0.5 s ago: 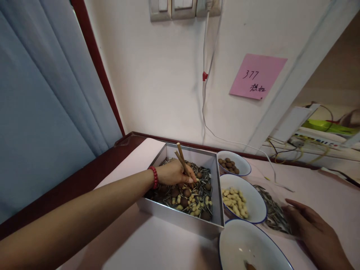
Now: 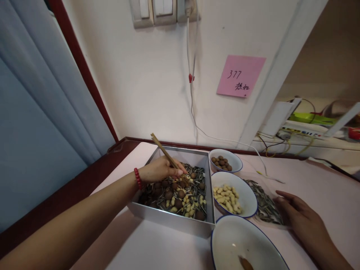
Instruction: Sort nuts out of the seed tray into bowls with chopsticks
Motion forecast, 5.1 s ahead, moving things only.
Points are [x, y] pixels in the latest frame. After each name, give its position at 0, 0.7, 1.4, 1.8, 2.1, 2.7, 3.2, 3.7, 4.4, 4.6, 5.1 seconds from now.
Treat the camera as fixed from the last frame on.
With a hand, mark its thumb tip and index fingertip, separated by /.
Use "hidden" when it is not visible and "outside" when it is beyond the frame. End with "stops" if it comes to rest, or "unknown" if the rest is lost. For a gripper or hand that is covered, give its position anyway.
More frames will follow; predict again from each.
pair of wooden chopsticks: [169, 157] [173, 164] [174, 166] [174, 168] [176, 166] [169, 156] [173, 159] [151, 174] [159, 162] [168, 168] [173, 167]
small round brown nut: hidden hidden hidden hidden hidden hidden [215, 198] [237, 253] stops
left hand: [184, 174]/[186, 174] [186, 181]/[190, 182] [185, 178]/[189, 180] [186, 177]/[189, 179] [186, 176]/[190, 177] [186, 169]/[186, 169] [207, 183]/[209, 182] [199, 202]/[207, 201] [181, 179]/[184, 180] [184, 186]/[188, 187] [188, 185]/[190, 187]

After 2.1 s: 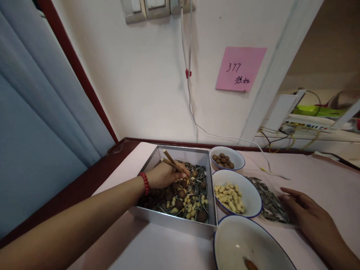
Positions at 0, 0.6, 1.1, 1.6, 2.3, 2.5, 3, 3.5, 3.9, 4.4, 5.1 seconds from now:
pair of wooden chopsticks: [175, 166] [168, 156] [170, 160] [145, 178] [157, 163] [166, 168] [172, 167] [162, 157] [168, 130] [196, 126] [182, 150]
small round brown nut: hidden hidden [217, 198] [241, 256] stops
round brown nut: hidden hidden hidden hidden [187, 192] [187, 192] [188, 190] [188, 184] [206, 160] hidden hidden
left hand: [187, 176]/[190, 177] [186, 169]/[186, 169] [207, 185]/[209, 183] [198, 206]/[207, 205] [180, 180]/[184, 180] [184, 187]/[188, 188] [188, 186]/[190, 187] [185, 173]/[185, 174] [193, 143]/[193, 143] [221, 137]/[216, 137] [196, 164]/[196, 164]

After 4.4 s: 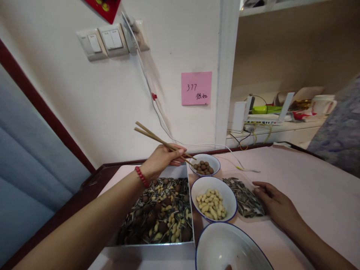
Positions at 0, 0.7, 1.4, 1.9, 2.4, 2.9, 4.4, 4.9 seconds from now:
pair of wooden chopsticks: [166, 145] [161, 170] [157, 169] [158, 171] [159, 172] [160, 172] [149, 164] [150, 166]
left hand: [188, 151]/[186, 152] [175, 181]/[176, 181] [173, 177]/[173, 179] [174, 181]/[175, 180] [175, 181]/[176, 181] [176, 182]/[176, 182] [165, 173]/[164, 172] [166, 175]/[165, 176]

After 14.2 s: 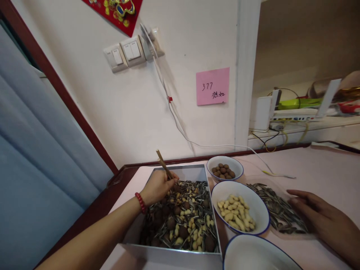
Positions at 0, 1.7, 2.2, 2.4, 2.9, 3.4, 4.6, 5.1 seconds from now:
pair of wooden chopsticks: [168, 170] [187, 170] [188, 172] [187, 169] [184, 169] [171, 160] [171, 177] [173, 178]
left hand: [178, 179]/[179, 183] [196, 183]/[199, 184] [196, 184]/[199, 186] [196, 183]/[198, 186] [195, 180]/[195, 184] [189, 167]/[187, 169] [189, 191]/[189, 194] [189, 193]/[189, 194]

